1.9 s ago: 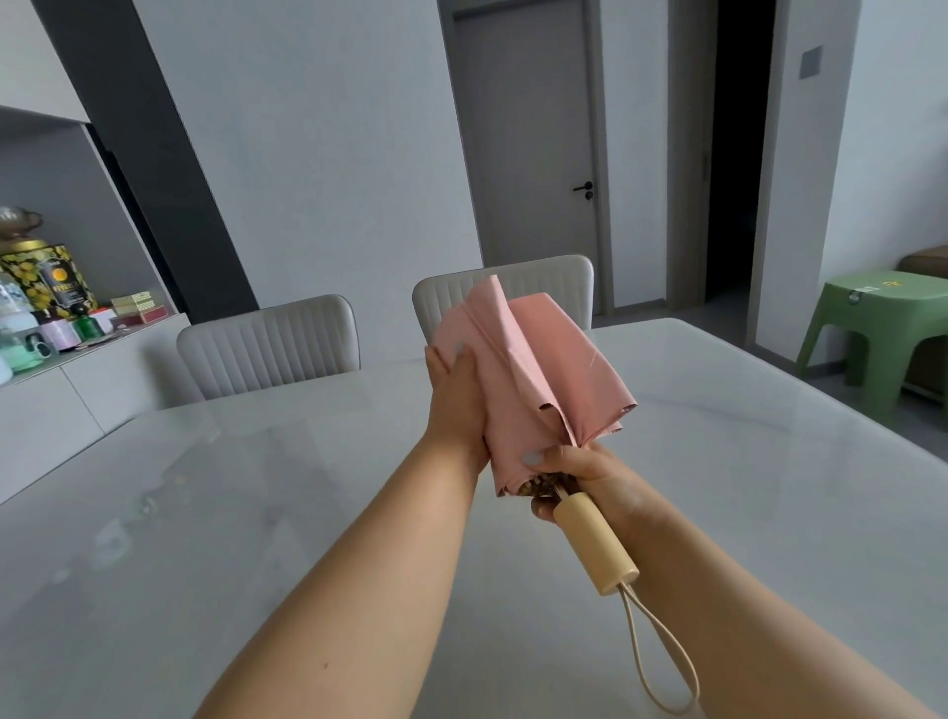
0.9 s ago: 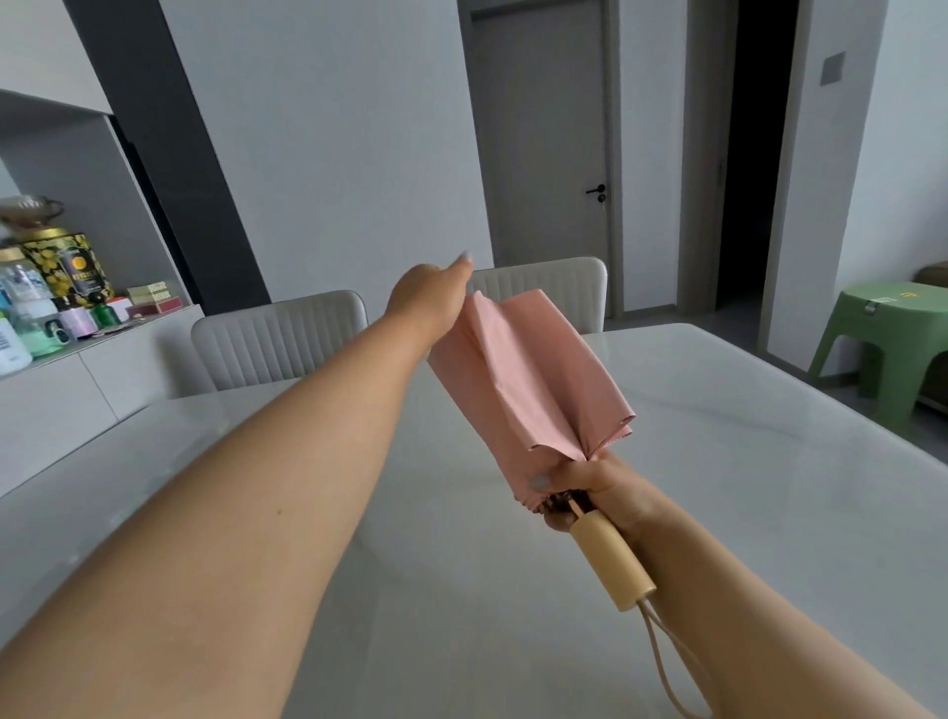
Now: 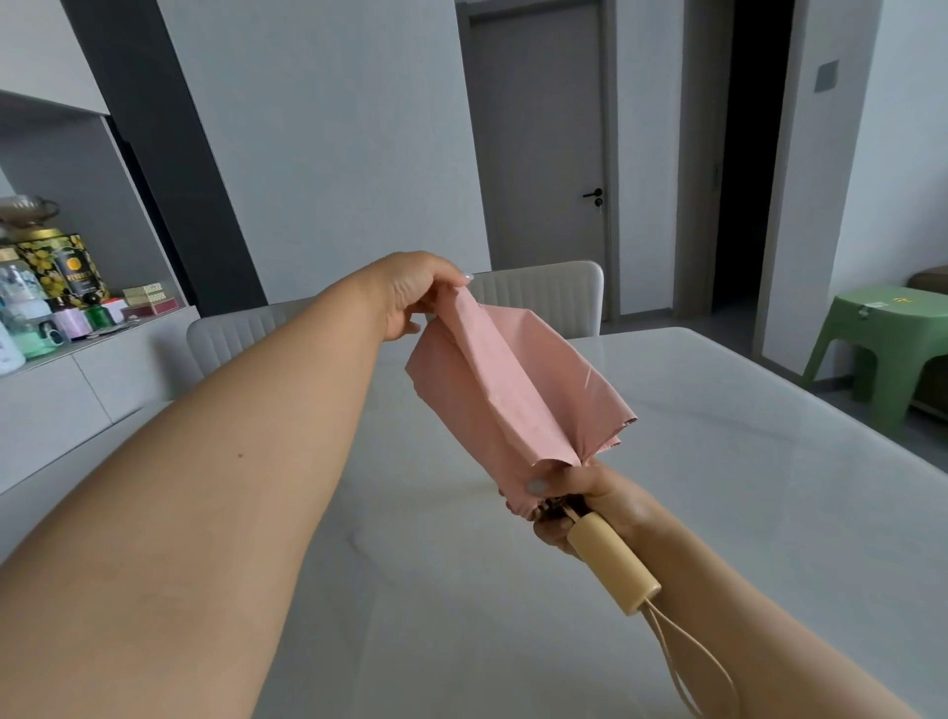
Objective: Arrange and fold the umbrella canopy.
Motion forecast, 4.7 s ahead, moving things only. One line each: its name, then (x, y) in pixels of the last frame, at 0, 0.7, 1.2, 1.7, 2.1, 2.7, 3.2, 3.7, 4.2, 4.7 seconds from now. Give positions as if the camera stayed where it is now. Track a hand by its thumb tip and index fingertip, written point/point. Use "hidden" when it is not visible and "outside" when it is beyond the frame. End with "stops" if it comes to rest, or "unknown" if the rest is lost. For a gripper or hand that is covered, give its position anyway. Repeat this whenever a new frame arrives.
pink folding umbrella with wooden handle: (521, 422) (527, 415) (536, 414) (572, 413) (572, 414) (573, 408) (577, 407) (571, 411) (580, 403) (564, 410)
left hand: (470, 286)/(461, 290) (476, 254)/(446, 273) (452, 266)/(440, 276) (566, 383)/(538, 413) (541, 431)/(551, 393) (520, 430)/(518, 439) (534, 424)/(548, 398) (496, 449)/(514, 443) (511, 427)/(506, 445) (522, 417)/(530, 441)
right hand: (527, 502)/(510, 465) (537, 495)/(515, 462) (534, 484)/(519, 451) (546, 458)/(544, 448) (546, 458)/(544, 448) (546, 451)/(533, 440) (584, 435)/(538, 437) (595, 417)/(535, 432) (584, 419)/(544, 439) (571, 411)/(543, 440)

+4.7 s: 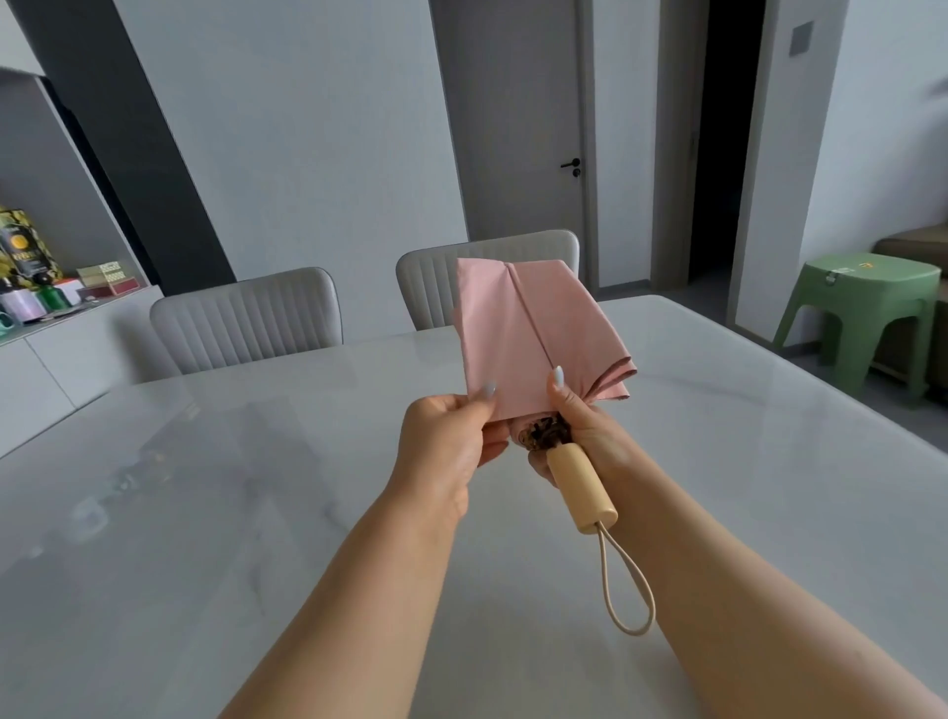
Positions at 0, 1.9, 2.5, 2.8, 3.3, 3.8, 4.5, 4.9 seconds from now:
pink folding umbrella with wooden handle: (533, 374) (511, 382) (502, 384) (501, 383) (500, 388) (494, 389) (498, 388) (502, 382)
left hand: (492, 383)/(500, 406) (464, 285)/(492, 315) (461, 215)/(443, 242) (436, 208)/(417, 241) (449, 223)/(434, 246) (435, 235)/(421, 240) (418, 231)/(418, 233) (420, 232)/(421, 229)
right hand: (538, 374)/(513, 405) (495, 458)/(484, 429) (500, 468)/(480, 442) (497, 473)/(481, 440) (508, 462)/(484, 436) (498, 475)/(481, 445) (504, 471)/(485, 440) (505, 461)/(486, 435)

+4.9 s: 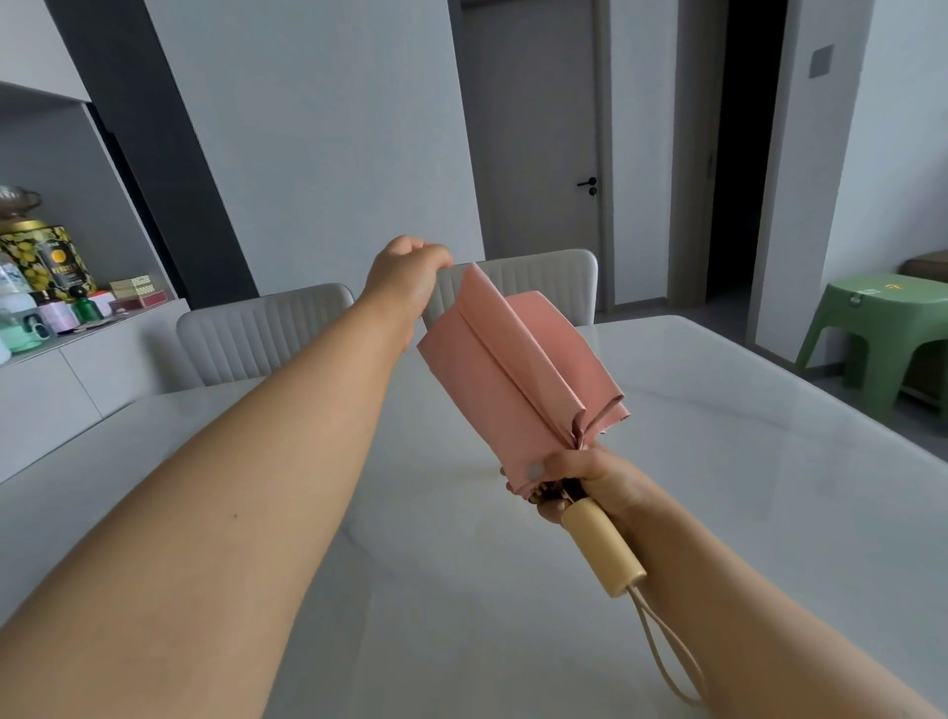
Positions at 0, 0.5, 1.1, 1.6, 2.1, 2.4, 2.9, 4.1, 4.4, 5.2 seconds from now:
pink folding umbrella with wooden handle: (526, 405) (547, 406) (552, 401) (557, 398) (544, 400) (549, 397) (534, 401) (543, 401) (528, 413) (515, 421)
left hand: (446, 254)/(447, 252) (507, 342)/(496, 366) (491, 411)/(517, 390) (513, 439)/(513, 429) (444, 277)/(455, 314) (435, 278)/(444, 271) (423, 258)/(418, 271) (503, 330)/(463, 324) (488, 348)/(497, 360) (460, 244)/(456, 295)
right hand: (529, 486)/(508, 458) (578, 424)/(508, 430) (579, 396)/(512, 424) (542, 423)/(534, 436) (530, 456)/(519, 454) (540, 453)/(528, 453) (537, 464)/(525, 458) (528, 465)/(523, 463) (514, 478)/(488, 455) (508, 497)/(502, 474)

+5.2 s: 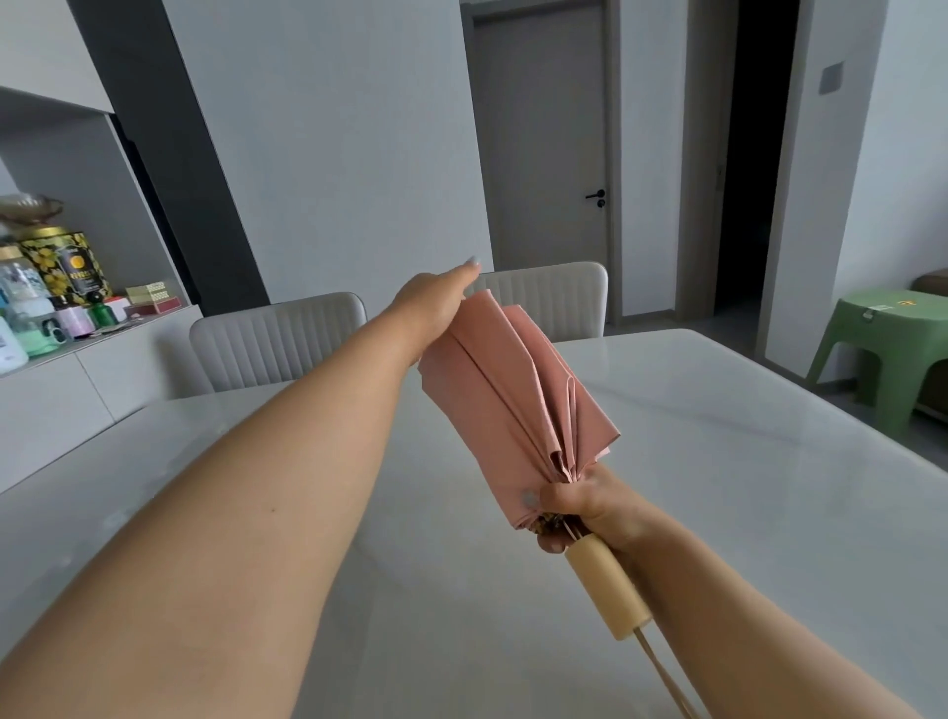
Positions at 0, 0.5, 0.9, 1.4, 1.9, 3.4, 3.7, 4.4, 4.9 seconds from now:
pink folding umbrella with wooden handle: (529, 434) (529, 432) (529, 434) (529, 435) (529, 435) (544, 426) (531, 438) (508, 459) (511, 463)
left hand: (475, 257)/(469, 307) (457, 250)/(451, 293) (469, 274)/(465, 274) (466, 268)/(469, 266) (456, 281)/(461, 264) (481, 412)/(476, 379) (443, 419)/(419, 376) (476, 419)/(426, 370) (476, 414)/(447, 385)
right hand: (522, 512)/(516, 488) (527, 513)/(523, 487) (525, 513)/(523, 484) (524, 516)/(521, 488) (526, 518)/(521, 492) (534, 463)/(520, 456) (519, 495)/(515, 488) (494, 517)/(476, 495) (486, 538)/(486, 498)

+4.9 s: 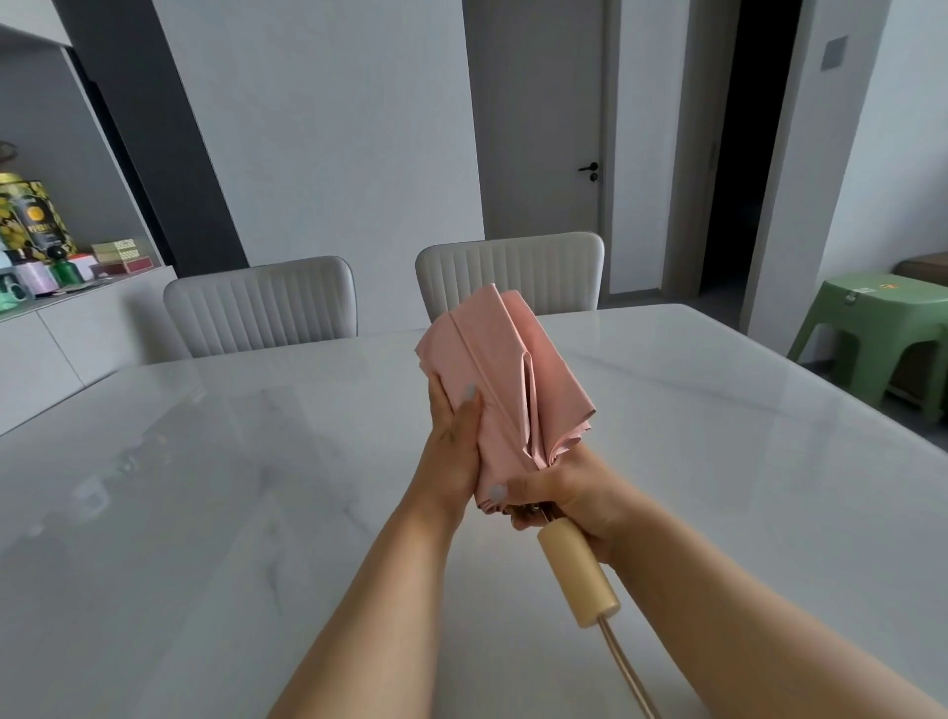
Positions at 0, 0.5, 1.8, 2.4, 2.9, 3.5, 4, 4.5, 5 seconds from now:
pink folding umbrella with wooden handle: (515, 430) (519, 420) (523, 409) (562, 395) (580, 389) (576, 388) (580, 383) (582, 388) (569, 387)
left hand: (479, 379)/(447, 350) (457, 241)/(460, 295) (473, 229)/(454, 244) (502, 346)/(534, 372) (552, 421)/(582, 420) (534, 386)/(552, 415) (539, 415)/(571, 421) (576, 374)/(568, 397) (532, 401)/(524, 419)
right hand: (491, 505)/(489, 465) (510, 510)/(508, 474) (515, 502)/(513, 471) (530, 467)/(527, 431) (545, 452)/(552, 429) (544, 449)/(550, 432) (546, 460)/(549, 433) (536, 451)/(540, 425) (534, 470)/(533, 428)

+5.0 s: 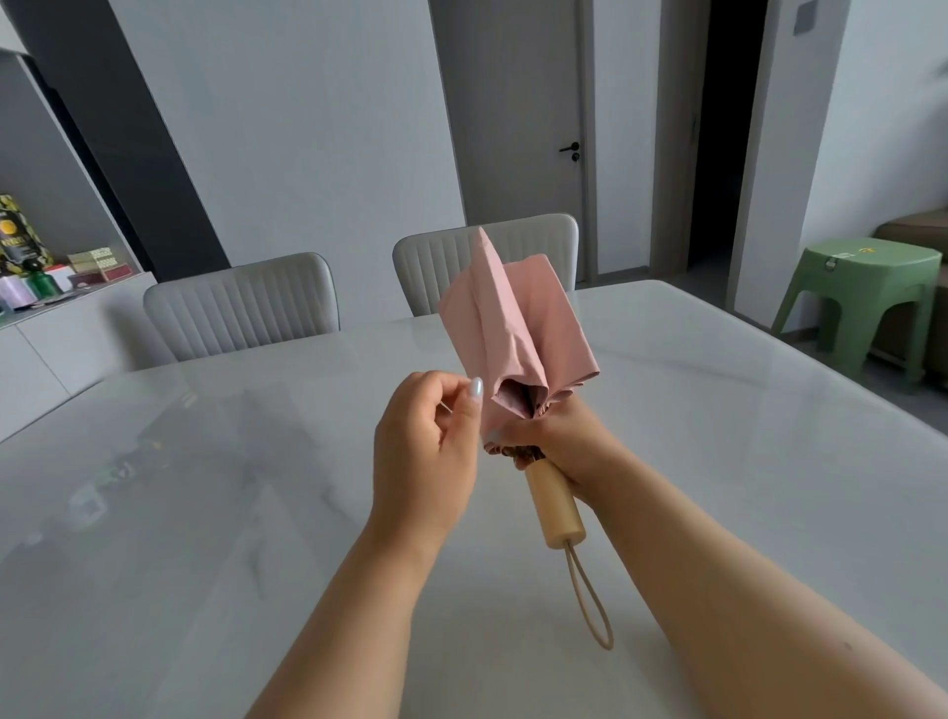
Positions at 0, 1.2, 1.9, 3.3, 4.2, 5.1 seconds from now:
pink folding umbrella with wooden handle: (524, 366) (522, 361) (509, 368) (510, 370) (501, 371) (495, 377)
left hand: (478, 380)/(472, 398) (467, 361)/(445, 371) (433, 273)/(447, 303) (466, 283)/(492, 309) (460, 187)/(450, 221) (446, 210)/(432, 215)
right hand: (493, 447)/(493, 408) (477, 426)/(481, 409) (484, 426)/(482, 410) (484, 444)/(472, 420) (484, 457)/(477, 440) (480, 459)/(475, 442)

